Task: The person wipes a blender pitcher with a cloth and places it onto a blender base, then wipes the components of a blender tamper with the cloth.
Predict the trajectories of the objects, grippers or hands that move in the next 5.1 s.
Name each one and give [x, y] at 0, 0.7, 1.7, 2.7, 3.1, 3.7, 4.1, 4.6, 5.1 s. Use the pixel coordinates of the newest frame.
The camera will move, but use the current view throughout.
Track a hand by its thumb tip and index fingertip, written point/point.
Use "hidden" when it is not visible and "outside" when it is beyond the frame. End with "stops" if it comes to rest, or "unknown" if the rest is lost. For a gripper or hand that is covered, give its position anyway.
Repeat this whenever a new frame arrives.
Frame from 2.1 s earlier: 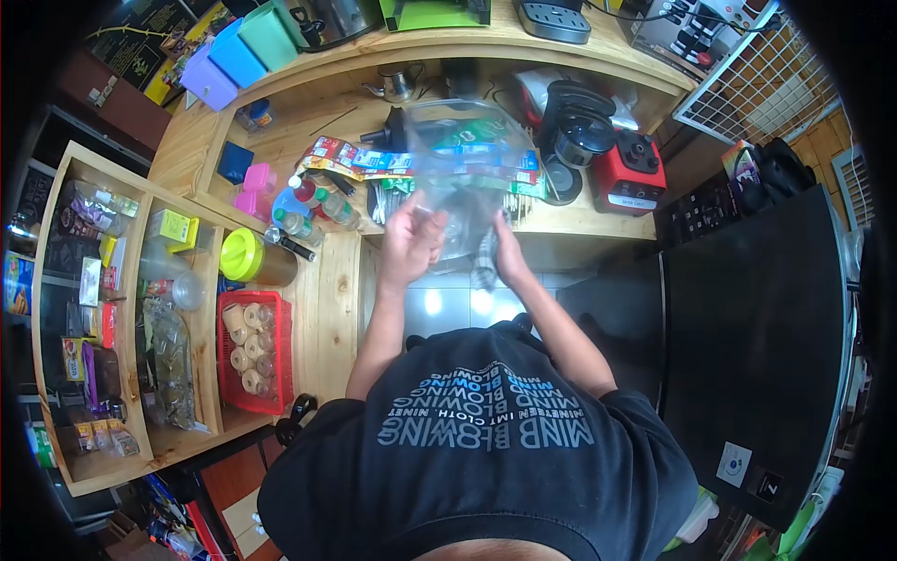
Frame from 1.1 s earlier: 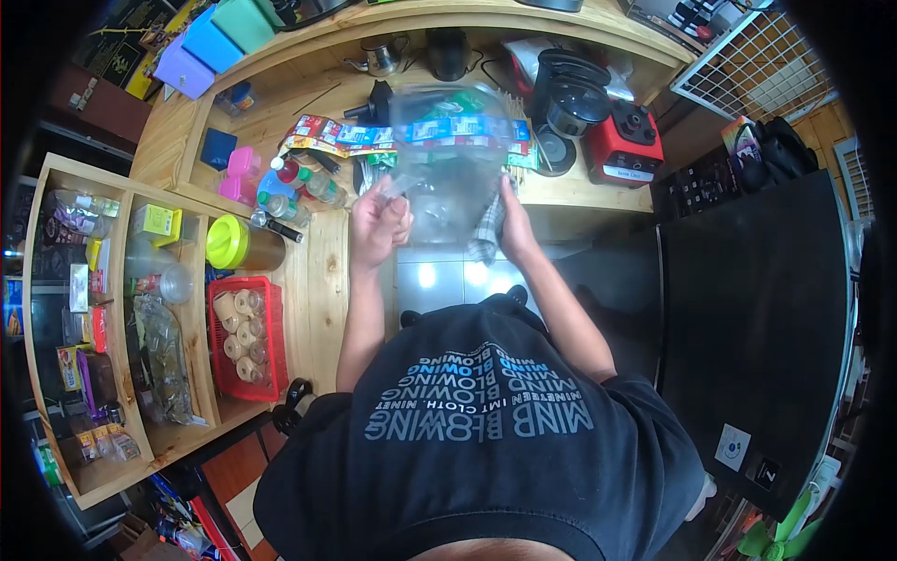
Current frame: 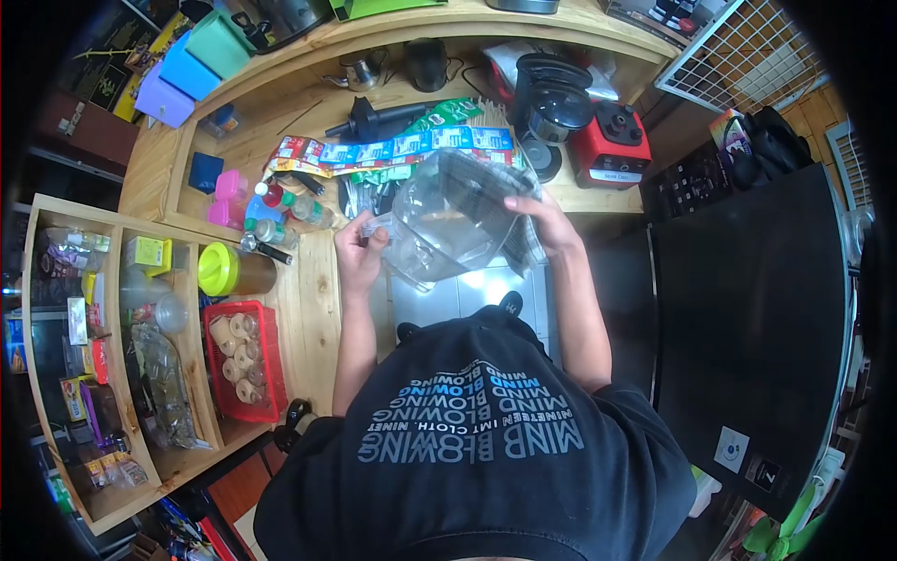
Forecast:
clear blender pitcher: [451, 217] [479, 259] [411, 219] [451, 184] [459, 194] [405, 223] [374, 212] [386, 211] [386, 218]
gray checkered cloth: [521, 231] [525, 213] [495, 254] [490, 261] [492, 273] [476, 294] [482, 264] [447, 213] [450, 236]
left hand: [383, 230]/[378, 241] [422, 248]/[411, 242] [339, 198]/[353, 184] [369, 203]/[388, 195] [430, 267]/[394, 155] [366, 218]/[388, 167] [335, 243]/[343, 183] [355, 231]/[349, 195] [350, 224]/[349, 200]
right hand: [508, 199]/[488, 168] [510, 207]/[469, 191] [468, 205]/[442, 220] [520, 202]/[483, 200] [494, 214]/[470, 215] [450, 245]/[432, 253] [469, 219]/[465, 224] [462, 178]/[440, 175] [442, 198]/[433, 204]

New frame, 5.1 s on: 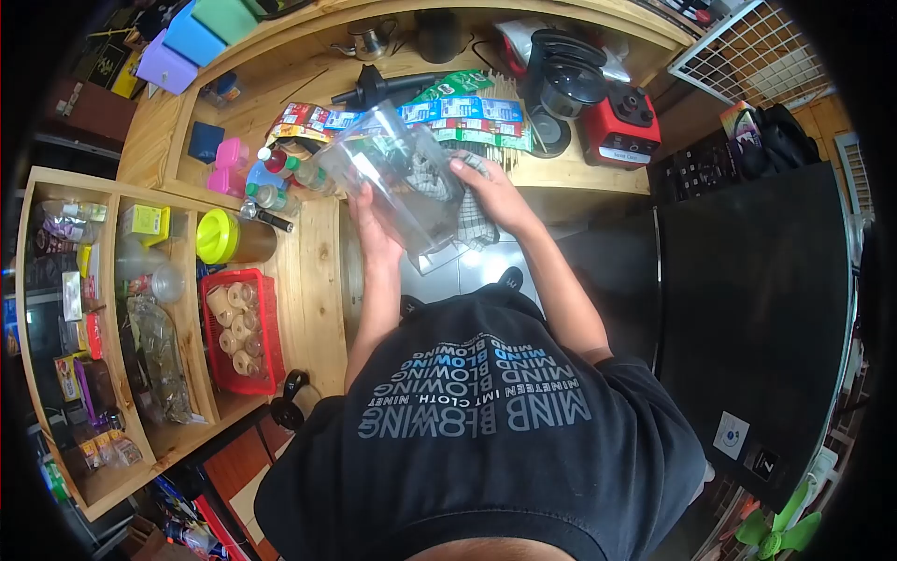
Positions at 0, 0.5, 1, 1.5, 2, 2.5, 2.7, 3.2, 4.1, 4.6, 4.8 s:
clear blender pitcher: [397, 180] [409, 168] [376, 178] [410, 168] [447, 161] [407, 173] [387, 171] [434, 201] [494, 206] [564, 139] [586, 135]
gray checkered cloth: [462, 199] [464, 122] [444, 158] [479, 214] [518, 196] [480, 206] [468, 223] [487, 232] [545, 216] [574, 228] [604, 222]
left hand: [359, 184]/[357, 162] [397, 174]/[356, 166] [373, 172]/[333, 181] [398, 166]/[350, 160] [439, 198]/[388, 143] [369, 199]/[385, 134] [343, 198]/[356, 146] [397, 203]/[413, 145] [466, 202]/[480, 137] [546, 150]/[533, 92] [591, 137]/[568, 78]
right hand: [456, 161]/[445, 167] [449, 149]/[451, 118] [411, 219]/[400, 181] [499, 155]/[462, 157] [532, 131]/[494, 130] [474, 146]/[440, 148] [454, 166]/[430, 172] [470, 163]/[450, 170] [545, 157]/[506, 157] [585, 178]/[561, 176] [617, 173]/[591, 164]

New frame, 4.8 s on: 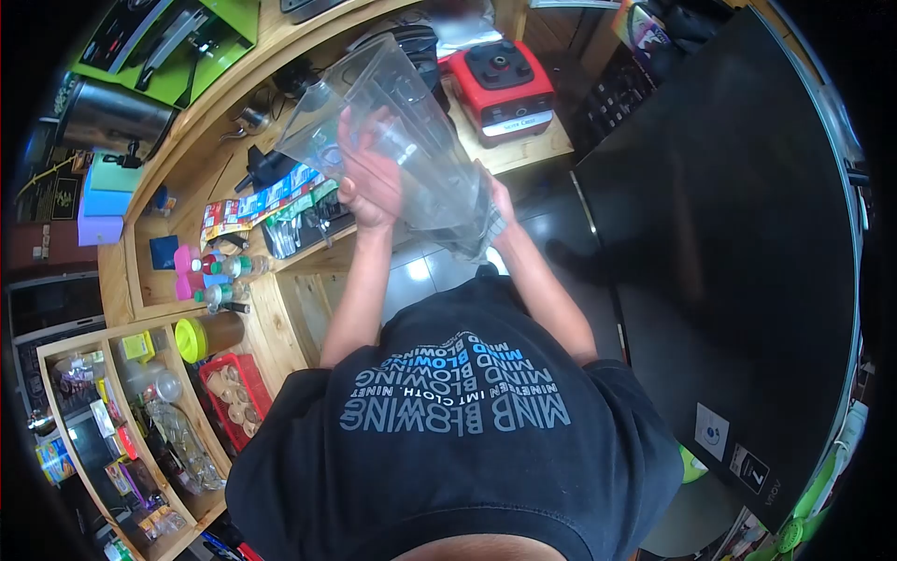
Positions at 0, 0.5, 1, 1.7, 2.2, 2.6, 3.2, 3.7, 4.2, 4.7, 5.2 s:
clear blender pitcher: [399, 151] [445, 87] [527, 52] [517, 13] [510, 13] [505, 22] [506, 24] [507, 27] [507, 29] [507, 32] [511, 35]
gray checkered cloth: [481, 224] [498, 228] [564, 154] [547, 70] [537, 67] [534, 79] [530, 105] [540, 98] [537, 83] [538, 88] [541, 101]
left hand: [351, 182]/[348, 108] [447, 133]/[370, 68] [532, 119]/[452, 25] [523, 41]/outside [517, 34]/outside [510, 40]/outside [509, 39]/outside [502, 40]/outside [502, 35]/outside [505, 35]/outside [512, 35]/outside
right hand: [477, 163]/[443, 168] [513, 172]/[489, 175] [583, 95]/[576, 88] [568, 15]/[567, 17] [556, 13]/[559, 19] [554, 19]/[560, 30] [542, 62]/[546, 51] [570, 53]/[581, 44] [559, 29]/[565, 22] [555, 35]/[557, 30] [557, 49]/[559, 42]

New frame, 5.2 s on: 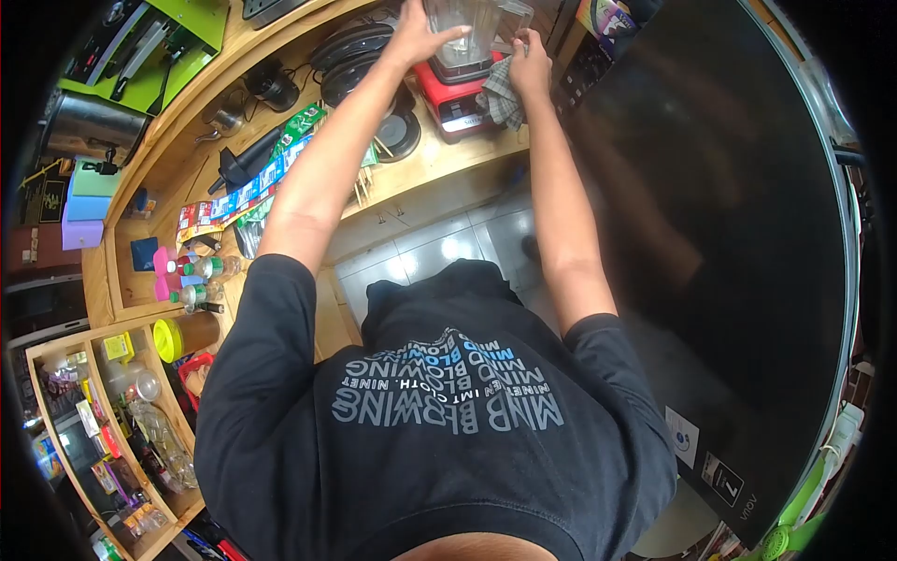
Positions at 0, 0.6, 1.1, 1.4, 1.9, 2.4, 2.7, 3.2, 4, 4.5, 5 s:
clear blender pitcher: [464, 28] [464, 27] [460, 22] [462, 26] [458, 25] [457, 21] [456, 22] [455, 15] [458, 23] [456, 25] [418, 39]
gray checkered cloth: [500, 94] [503, 87] [499, 80] [499, 87] [502, 92] [499, 94] [503, 105] [499, 122] [506, 85] [508, 98] [408, 204]
left hand: [466, 28]/outside [473, 6]/outside outside [468, 8]/outside [461, 16]/outside [460, 20]/outside [459, 21]/outside [440, 62]/[424, 27] [452, 12]/outside [450, 19]/outside [393, 169]/[388, 148]
right hand: [516, 40]/[519, 33] [520, 33]/[524, 28] [517, 24]/[521, 16] [516, 33]/[520, 27] [515, 37]/[519, 33] [509, 52]/[522, 35] [507, 54]/[526, 30] [507, 64]/[529, 50] [522, 21]/[526, 21] [512, 37]/[526, 27] [412, 140]/[406, 149]

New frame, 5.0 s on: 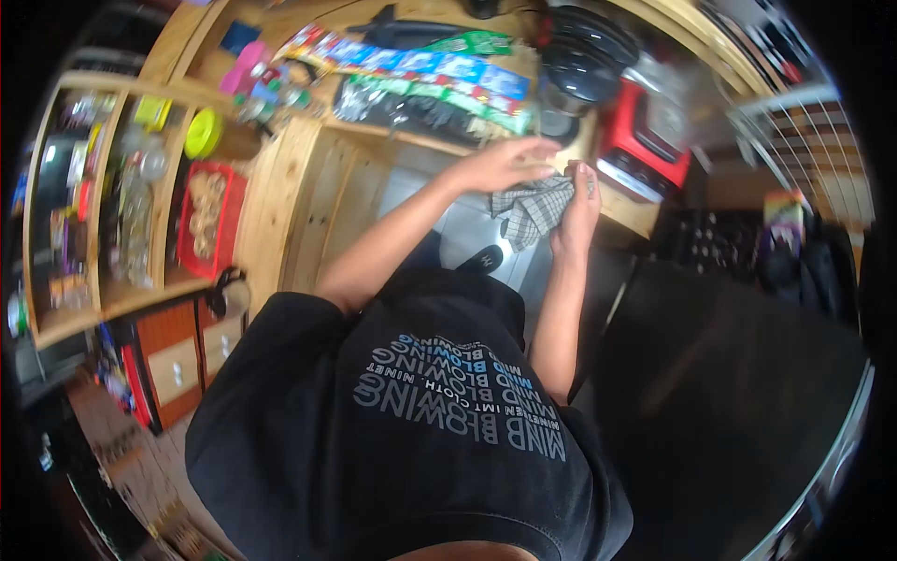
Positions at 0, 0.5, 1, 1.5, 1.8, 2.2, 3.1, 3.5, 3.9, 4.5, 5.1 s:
gray checkered cloth: [533, 209] [372, 197] [240, 251] [221, 225] [230, 211] [248, 196] [348, 146] [299, 168] [241, 177] [254, 181] [260, 177]
left hand: [550, 173]/[557, 149] [396, 197]/[394, 170] [260, 217]/[260, 205] [242, 221]/[236, 190] [247, 198]/[250, 183] [265, 176]/[269, 165] [355, 142]/[349, 126] [303, 167]/[302, 159] [252, 196]/[247, 184] [258, 192]/[250, 184] [271, 182]/[266, 170]
right hand: [583, 165]/[571, 165] [401, 131]/[399, 133] [259, 234]/[265, 203] [255, 200]/[253, 199] [276, 186]/[272, 183] [290, 167]/[289, 165] [354, 138]/[352, 130] [301, 160]/[299, 153] [258, 164]/[255, 155] [285, 164]/[286, 159] [275, 166]/[279, 160]

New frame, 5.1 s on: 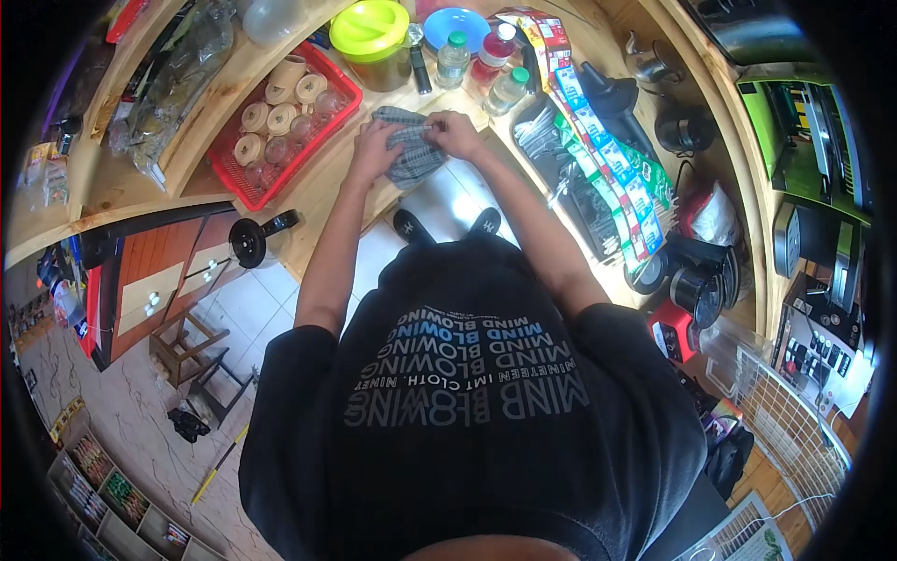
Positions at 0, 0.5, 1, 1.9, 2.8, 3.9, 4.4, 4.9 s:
gray checkered cloth: [408, 143] [425, 92] [337, 99] [360, 102] [398, 150] [434, 145] stops
left hand: [402, 146]/[403, 127] [375, 104]/[375, 94] [255, 111]/[248, 98] [296, 137]/[291, 123] [351, 164]/[345, 152] [636, 118]/[639, 131] [571, 104]/[575, 105] [528, 92]/[534, 92]
right hand: [425, 138]/[429, 131] [446, 59]/[452, 46] [416, 32]/[412, 14] [433, 60]/[428, 53] [442, 120]/[440, 113] [614, 126]/[580, 117] [643, 109]/[642, 117] [637, 96]/[637, 99]

